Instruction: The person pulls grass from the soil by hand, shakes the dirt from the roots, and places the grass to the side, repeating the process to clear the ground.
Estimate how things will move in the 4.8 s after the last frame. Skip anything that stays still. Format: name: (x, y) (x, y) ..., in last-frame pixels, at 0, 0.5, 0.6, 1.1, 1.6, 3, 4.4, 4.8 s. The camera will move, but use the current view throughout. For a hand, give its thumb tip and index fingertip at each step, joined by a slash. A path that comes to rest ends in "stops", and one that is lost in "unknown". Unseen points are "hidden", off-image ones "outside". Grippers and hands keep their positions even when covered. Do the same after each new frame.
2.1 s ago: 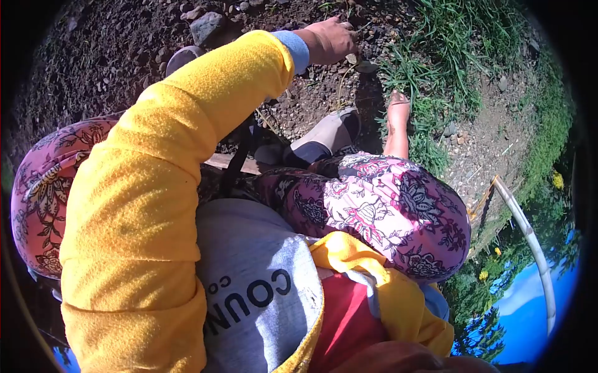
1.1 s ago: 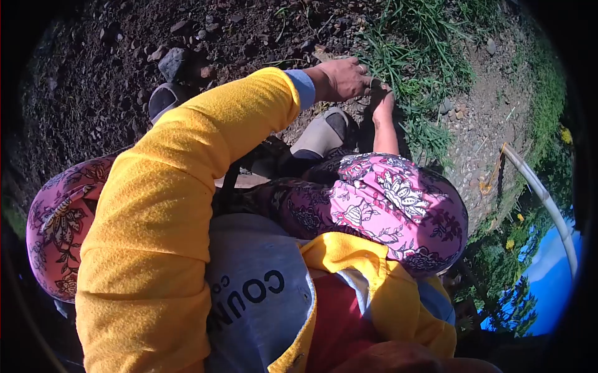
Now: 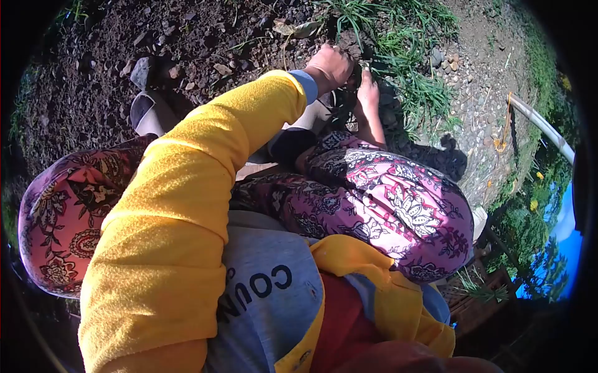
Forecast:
small tuft of green grass: (351, 16) (351, 16) (351, 16) (351, 16) (361, 2) (325, 2) outside outside
grass clump with soil-covered roots: (385, 62) (396, 50) (405, 55) (384, 46) (392, 46) (398, 29) (376, 51) (387, 49)
left hand: (345, 72)/(339, 67) (354, 99)/(370, 77) (346, 92)/(360, 69) (343, 63)/(351, 57) (348, 17)/(361, 9) (308, 17)/(303, 19) (299, 17)/(296, 16) (302, 14)/(299, 16)
right hand: (355, 71)/(355, 73) (383, 61)/(379, 62) (399, 57)/(395, 62) (368, 57)/(371, 62) (346, 65)/(361, 64) (378, 35)/(391, 29) (367, 53)/(378, 61) (368, 57)/(381, 54)

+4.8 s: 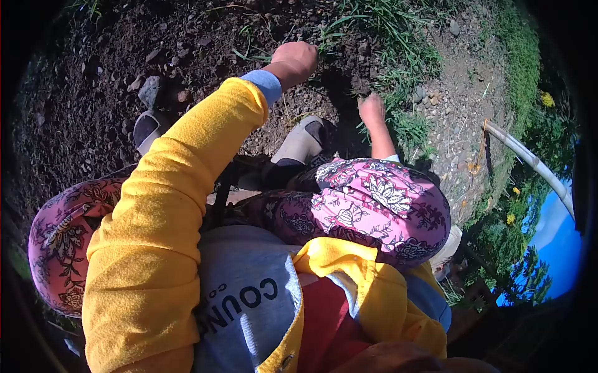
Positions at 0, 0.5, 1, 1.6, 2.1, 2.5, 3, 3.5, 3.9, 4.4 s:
grass clump with soil-covered roots: (376, 90) (391, 72) (404, 70) (388, 88) (388, 88) (390, 87) (391, 79) (384, 86) (385, 87) (393, 73)
left hand: (309, 57)/(305, 58) (327, 50)/(309, 52) (330, 46)/(318, 47) (339, 55)/(319, 54) (330, 57)/(311, 57) (324, 58)/(307, 57) (320, 62)/(311, 64) (322, 61)/(304, 64) (321, 58)/(303, 61) (327, 57)/(309, 56)
right hand: (359, 97)/(370, 95) (388, 80)/(388, 80) (395, 70)/(395, 77) (381, 94)/(390, 92) (383, 97)/(390, 96) (381, 94)/(390, 91) (383, 86)/(394, 86) (381, 95)/(387, 95) (380, 94)/(386, 96) (389, 81)/(394, 81)

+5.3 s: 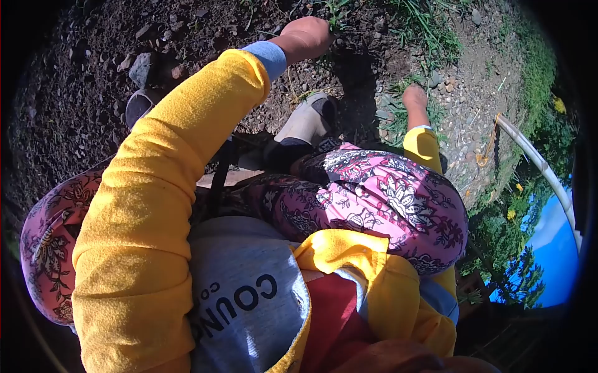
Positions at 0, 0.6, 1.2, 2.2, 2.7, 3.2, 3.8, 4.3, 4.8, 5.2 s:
small tuft of green grass: (335, 17) (337, 18) (331, 17) (331, 17) (331, 22) (329, 19) (319, 15) (299, 8) (323, 18) (346, 30)
grass clump with soil-covered roots: (409, 80) (405, 74) (404, 78) (427, 97) (386, 90) (409, 83) (409, 80) (409, 84) (414, 122) (437, 114)
left hand: (336, 36)/(318, 35) (338, 37)/(319, 38) (331, 36)/(310, 37) (325, 28)/(323, 24) (333, 36)/(318, 33) (331, 37)/(313, 35) (321, 34)/(303, 36) (297, 23)/(286, 25) (329, 16)/(325, 16) (355, 36)/(347, 34)
right hand: (410, 89)/(414, 88) (403, 83)/(403, 84) (402, 86)/(402, 88) (422, 114)/(428, 116) (381, 105)/(386, 108) (411, 93)/(413, 94) (403, 90)/(408, 94) (398, 91)/(402, 99) (404, 131)/(409, 138) (426, 115)/(428, 112)

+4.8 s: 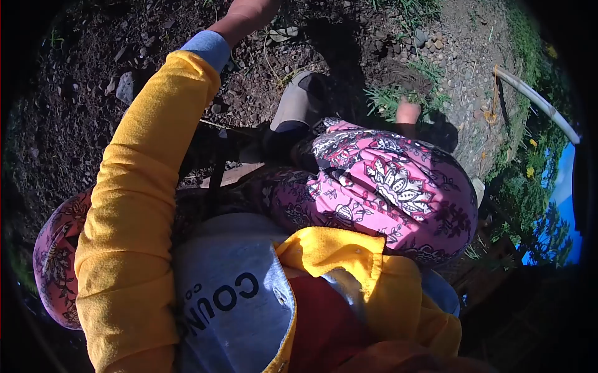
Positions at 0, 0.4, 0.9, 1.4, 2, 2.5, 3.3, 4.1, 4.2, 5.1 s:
grass clump with soil-covered roots: (409, 84) (428, 67) (387, 61) (393, 36) (398, 29) (395, 58) (394, 65) (379, 48) (387, 43) (411, 51)
left hand: outside (309, 1)/(303, 3) (299, 5)/(287, 8) (289, 0)/(279, 6) outside (292, 4)/(284, 5) outside (289, 5)/(281, 7) (289, 4)/(281, 6) outside
right hand: (401, 94)/(408, 101) (417, 71)/(418, 68) (383, 75)/(390, 78) (399, 50)/(400, 54) (397, 40)/(404, 43) (390, 71)/(402, 70) (387, 79)/(392, 80) (385, 62)/(389, 59) (394, 59)/(398, 54) (414, 64)/(416, 66)

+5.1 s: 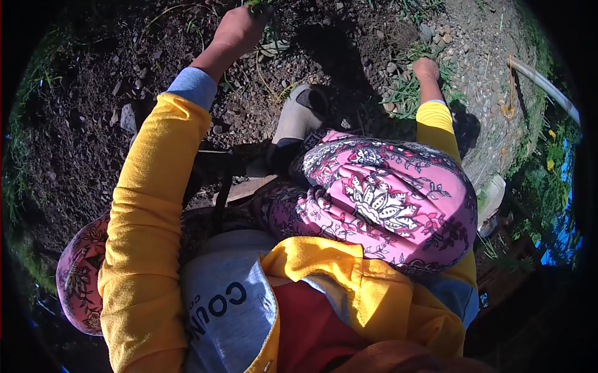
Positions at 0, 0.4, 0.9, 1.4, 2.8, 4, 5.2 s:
small tuft of green grass: (256, 5) (257, 7) (261, 7) (257, 10) (245, 13) (244, 19) outside
grass clump with soil-covered roots: (415, 48) (416, 46) (407, 33) (406, 69) (472, 105) (400, 111) (401, 115)
left hand: (273, 12)/(269, 13) (268, 14)/(262, 12) (279, 10)/(276, 13) (270, 18)/(263, 17) (267, 23)/(262, 27) (266, 34)/(260, 36) (249, 13)/(236, 17)
right hand: (418, 62)/(422, 64) (410, 63)/(416, 67) (414, 50)/(419, 51) (402, 83)/(413, 85) (452, 96)/(441, 92) (395, 119)/(400, 116) (393, 124)/(387, 123)

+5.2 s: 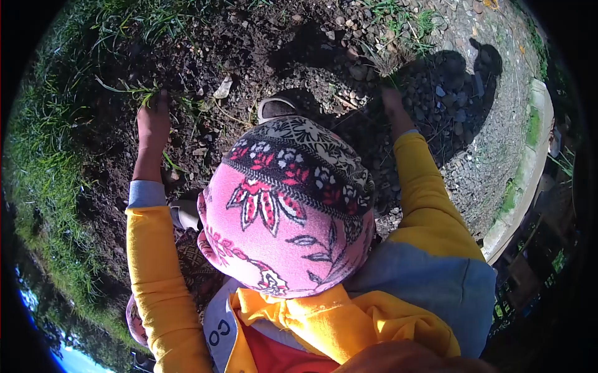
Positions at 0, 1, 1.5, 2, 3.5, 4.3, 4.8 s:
small tuft of green grass: (144, 94) (144, 98) (166, 75) (159, 77) (172, 61) (170, 68) (176, 72)
grass clump with soil-covered roots: (385, 69) (381, 57) (408, 41) (426, 42) (409, 86) (397, 93) (389, 99)
left hand: (162, 92)/(164, 96) (164, 98)/(165, 100) (187, 75)/(187, 81) (178, 75)/(180, 79) (194, 60)/(189, 65) (192, 68)/(189, 72) (196, 72)/(193, 77)
right hand: (383, 83)/(379, 85) (376, 82)/(379, 83) (396, 61)/(396, 60) (403, 55)/(402, 57) (411, 83)/(420, 80) (407, 78)/(405, 76) (393, 89)/(406, 84)

